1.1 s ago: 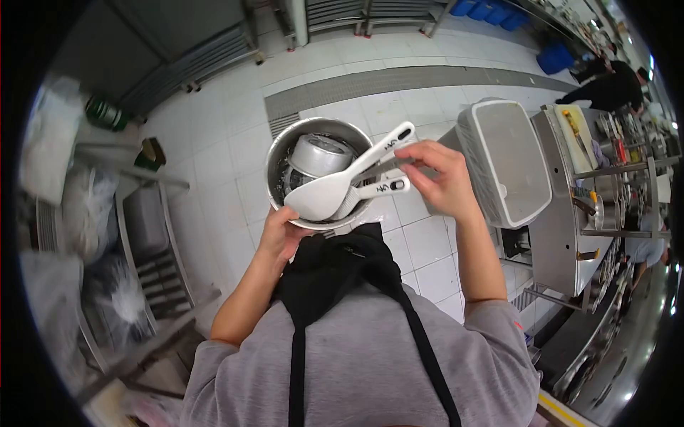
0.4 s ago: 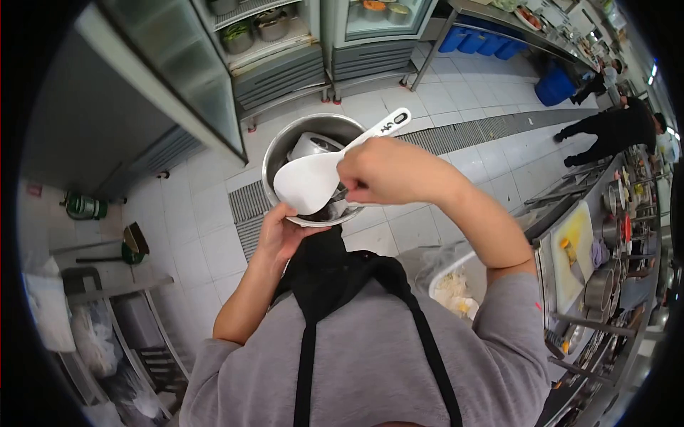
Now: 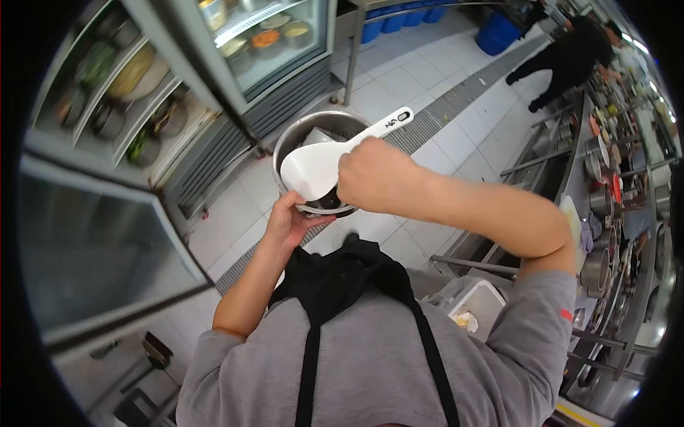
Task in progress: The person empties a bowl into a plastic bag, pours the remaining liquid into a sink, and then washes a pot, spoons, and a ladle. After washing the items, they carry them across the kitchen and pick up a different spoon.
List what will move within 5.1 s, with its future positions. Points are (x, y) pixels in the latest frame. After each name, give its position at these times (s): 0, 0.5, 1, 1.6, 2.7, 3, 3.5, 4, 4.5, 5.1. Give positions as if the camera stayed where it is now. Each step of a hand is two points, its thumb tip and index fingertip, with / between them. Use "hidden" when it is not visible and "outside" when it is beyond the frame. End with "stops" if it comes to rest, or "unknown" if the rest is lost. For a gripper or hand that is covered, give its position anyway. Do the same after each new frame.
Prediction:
steel pot with white rice paddles and a metal cup: (323, 163) (392, 38) (459, 15) (491, 6) outside outside outside outside outside hidden
small metal ladle: (333, 196) outside outside outside (543, 53) (538, 30) (538, 25) (537, 22) (540, 28) (541, 27)
left hand: (303, 194)/(317, 179) (380, 41)/(385, 45) (448, 8)/(448, 14) (487, 2)/(487, 6) outside outside outside outside outside (539, 3)/(539, 3)
right hand: (365, 183)/(370, 180) outside outside/(493, 2) outside (544, 54)/(543, 57) (541, 32)/(539, 34) (543, 76)/(543, 78) (540, 26)/(540, 27) stops

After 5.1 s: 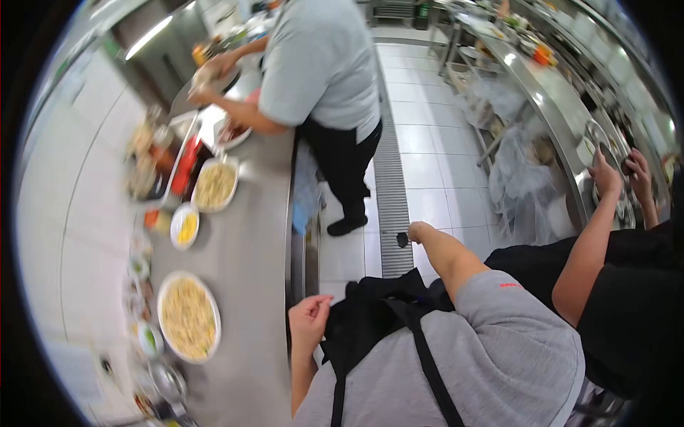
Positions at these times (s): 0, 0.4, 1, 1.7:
small metal ladle: (405, 238) (467, 219) (435, 98) (441, 63)
left hand: (326, 298)/(328, 296) (389, 182)/(387, 182) (425, 59)/(425, 60) (361, 68)/(358, 67)
right hand: (414, 235)/(414, 236) (468, 220)/(471, 222) (448, 101)/(448, 104) (445, 64)/(445, 66)

